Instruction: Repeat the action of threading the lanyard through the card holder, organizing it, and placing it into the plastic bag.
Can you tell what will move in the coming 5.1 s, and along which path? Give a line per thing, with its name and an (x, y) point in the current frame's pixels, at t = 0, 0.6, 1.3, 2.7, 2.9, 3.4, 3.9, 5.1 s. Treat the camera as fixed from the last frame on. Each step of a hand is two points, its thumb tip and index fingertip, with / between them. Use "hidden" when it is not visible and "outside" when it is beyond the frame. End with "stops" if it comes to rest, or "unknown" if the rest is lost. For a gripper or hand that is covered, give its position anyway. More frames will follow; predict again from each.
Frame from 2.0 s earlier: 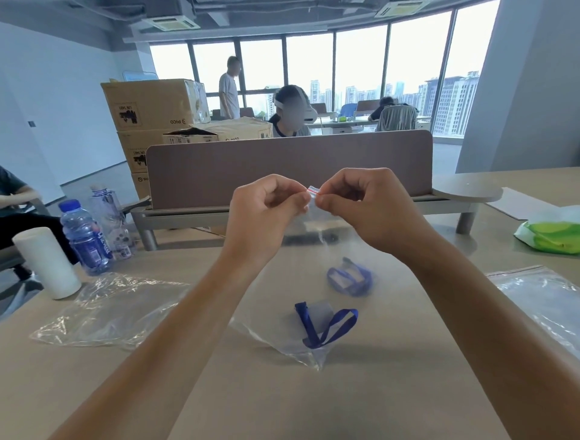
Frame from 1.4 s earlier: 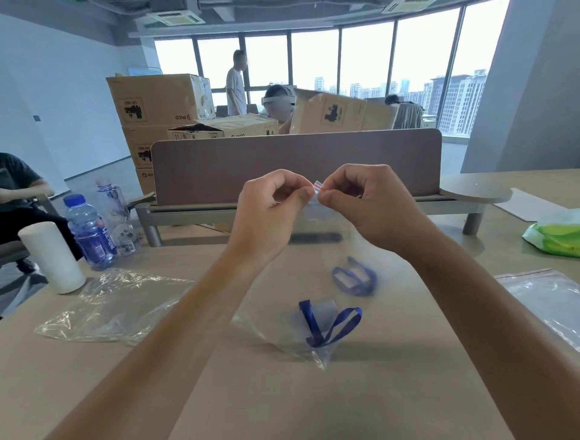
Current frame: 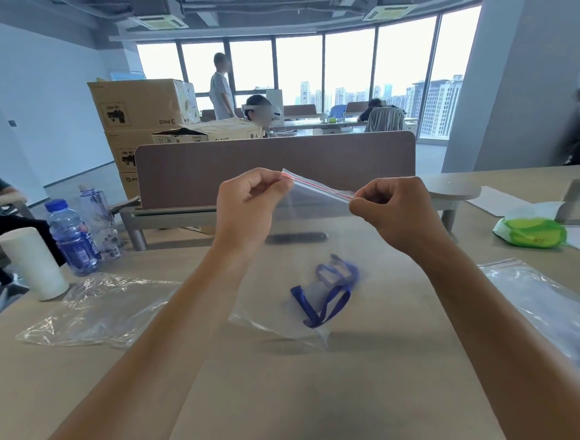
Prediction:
clear zip bag with blue lanyard badge: (304, 263) (320, 256) (406, 256) (542, 329) (524, 306) stops
left hand: (289, 180)/(290, 182) (278, 176)/(280, 177) (348, 172)/(352, 169) (443, 257)/(434, 252) (416, 253)/(410, 251) (317, 279)/(314, 269) (336, 287)/(332, 271) (333, 266)/(345, 265)
right hand: (351, 202)/(353, 208) (390, 199)/(391, 205) (499, 189)/(499, 194) (495, 266)/(504, 254) (465, 260)/(471, 246) (349, 281)/(353, 264) (353, 286)/(354, 272) (360, 262)/(356, 268)

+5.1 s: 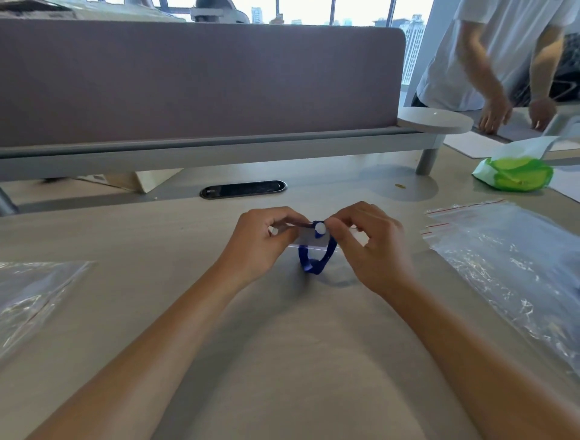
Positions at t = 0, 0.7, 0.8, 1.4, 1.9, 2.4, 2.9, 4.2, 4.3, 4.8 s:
card holder with blue lanyard: (314, 241) (315, 209) (312, 203) (293, 195) (291, 195) (313, 218) (260, 167) (261, 226) (229, 242) outside
left hand: (295, 227)/(312, 224) (294, 179)/(308, 184) (294, 158)/(303, 181) (282, 171)/(283, 166) (272, 171)/(273, 167) (290, 201)/(293, 194) (237, 151)/(234, 151) (247, 206)/(248, 203) (213, 219)/(213, 214) outside
right hand: (334, 220)/(328, 228) (325, 190)/(316, 184) (320, 182)/(307, 178) (298, 163)/(289, 160) (317, 151)/(300, 171) (312, 169)/(308, 182) (312, 223)/(305, 239) (268, 174)/(297, 172) (231, 187)/(250, 182) outside

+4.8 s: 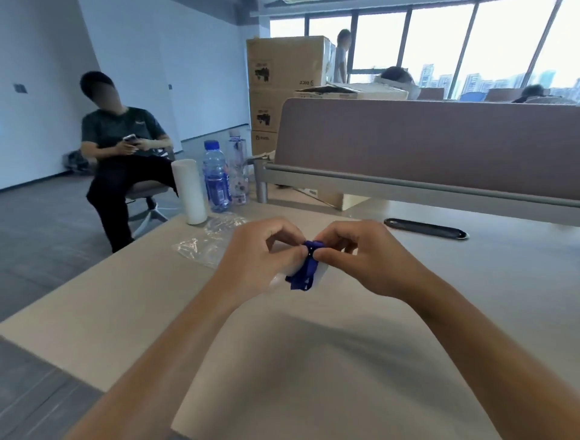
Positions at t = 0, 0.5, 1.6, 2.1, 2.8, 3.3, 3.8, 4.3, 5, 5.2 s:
card holder with blue lanyard: (304, 266) (302, 254) (322, 252) (315, 271) (321, 281) (339, 285) (371, 271) (535, 318) (560, 347) (506, 350)
clear zip bag with red seal: (210, 241) (210, 241) (245, 243) (258, 265) (264, 278) (317, 304) (398, 224) outside outside outside
left hand: (301, 252)/(304, 247) (268, 259)/(264, 243) (290, 259)/(294, 261) (310, 262)/(313, 264) (324, 246)/(329, 251) (327, 239)/(334, 241) (350, 153)/(359, 150) (454, 117)/(456, 118) outside outside
right hand: (316, 250)/(311, 251) (314, 245)/(313, 243) (335, 236)/(335, 242) (323, 259)/(321, 270) (358, 295)/(355, 296) (394, 280)/(388, 280) (481, 189)/(491, 182) outside outside outside

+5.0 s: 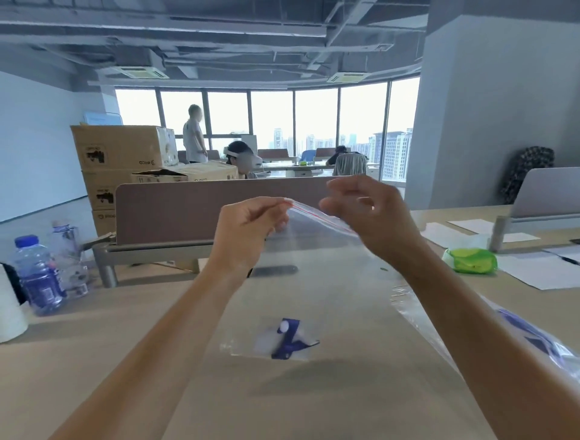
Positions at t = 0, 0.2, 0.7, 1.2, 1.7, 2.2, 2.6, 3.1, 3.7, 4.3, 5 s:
card holder with blue lanyard: (286, 340) (263, 355) (261, 352) (260, 349) (261, 343) (254, 347) (255, 347) (256, 343) (268, 338) (276, 326) (335, 324)
clear zip bag with red seal: (304, 283) (297, 300) (287, 303) (287, 303) (289, 302) (283, 304) (278, 306) (279, 305) (275, 288) (283, 279) (331, 278)
left hand: (283, 207)/(288, 203) (284, 215)/(282, 211) (278, 219)/(284, 221) (280, 222)/(282, 223) (277, 229)/(280, 230) (264, 231)/(266, 232) (265, 229)/(268, 230) (267, 230)/(270, 232) (260, 211)/(262, 214) (246, 205)/(250, 206) (288, 215)/(291, 216)
right hand: (325, 200)/(330, 190) (304, 219)/(303, 219) (292, 225)/(293, 229) (296, 231)/(295, 232) (286, 230)/(287, 233) (278, 233)/(279, 235) (284, 235)/(284, 238) (282, 238)/(283, 240) (321, 233)/(322, 237) (348, 230)/(344, 230) (390, 231)/(393, 237)

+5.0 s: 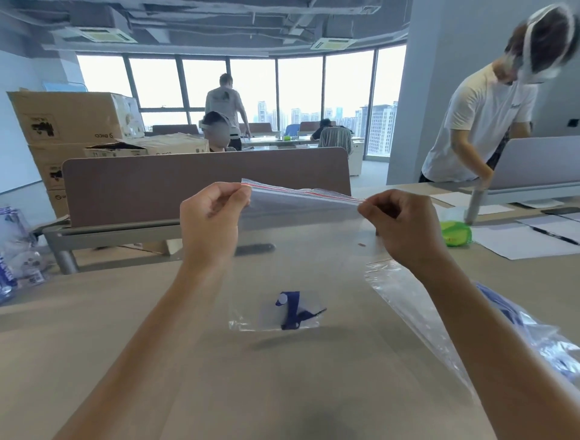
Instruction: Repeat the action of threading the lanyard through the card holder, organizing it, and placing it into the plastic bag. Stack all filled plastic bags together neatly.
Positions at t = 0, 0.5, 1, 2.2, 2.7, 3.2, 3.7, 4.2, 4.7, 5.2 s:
card holder with blue lanyard: (291, 310) (439, 368) (572, 387) (505, 338) (500, 343) (500, 343) (500, 343) (505, 349) (507, 358) (504, 367)
clear zip bag with red seal: (295, 259) (418, 292) (507, 289) (451, 312) (440, 320) (440, 320) (440, 320) (441, 318) (449, 325) (443, 327)
stack of filled zip bags: (444, 318) (444, 318) (444, 318) (444, 318) (444, 318) (444, 318) (444, 318) (445, 251) (456, 265) (465, 276)
left hand: (245, 189)/(250, 190) (357, 196)/(362, 196) (417, 182)/(421, 183) (392, 258)/(384, 248) (389, 262)/(383, 256) (378, 262)/(366, 251) (407, 238)/(381, 235) (396, 256)/(375, 270) (392, 265)/(397, 273) (409, 268)/(407, 270)
right hand: (360, 205)/(362, 211) (521, 201)/(522, 205) outside (443, 265)/(459, 249) (430, 273)/(434, 257) (425, 263)/(428, 251) (474, 256)/(472, 250) (455, 260)/(469, 262) (456, 258)/(472, 264) (457, 264)/(459, 271)

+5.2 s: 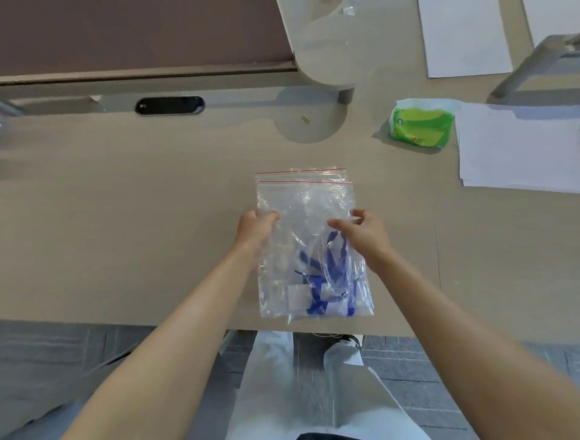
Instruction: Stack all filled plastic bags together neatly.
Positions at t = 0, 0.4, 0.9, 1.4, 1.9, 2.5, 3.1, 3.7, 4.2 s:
card holder with blue lanyard: (313, 296) (321, 301) (319, 295) (324, 296) (354, 282) (500, 383) outside outside outside
clear zip bag with red seal: (310, 247) (315, 254) (314, 250) (317, 256) (349, 227) (472, 285) outside outside outside
stack of filled zip bags: (311, 245) (316, 250) (315, 246) (316, 249) (346, 219) (452, 267) outside outside (571, 266)
left hand: (279, 214)/(271, 218) (282, 225)/(267, 211) (285, 221)/(285, 220) (289, 226)/(283, 224) (326, 201)/(321, 198) (461, 272)/(469, 264) outside outside outside
right hand: (329, 221)/(345, 215) (332, 225)/(348, 222) (331, 218)/(343, 228) (335, 222)/(342, 232) (397, 202)/(398, 203) outside outside outside outside

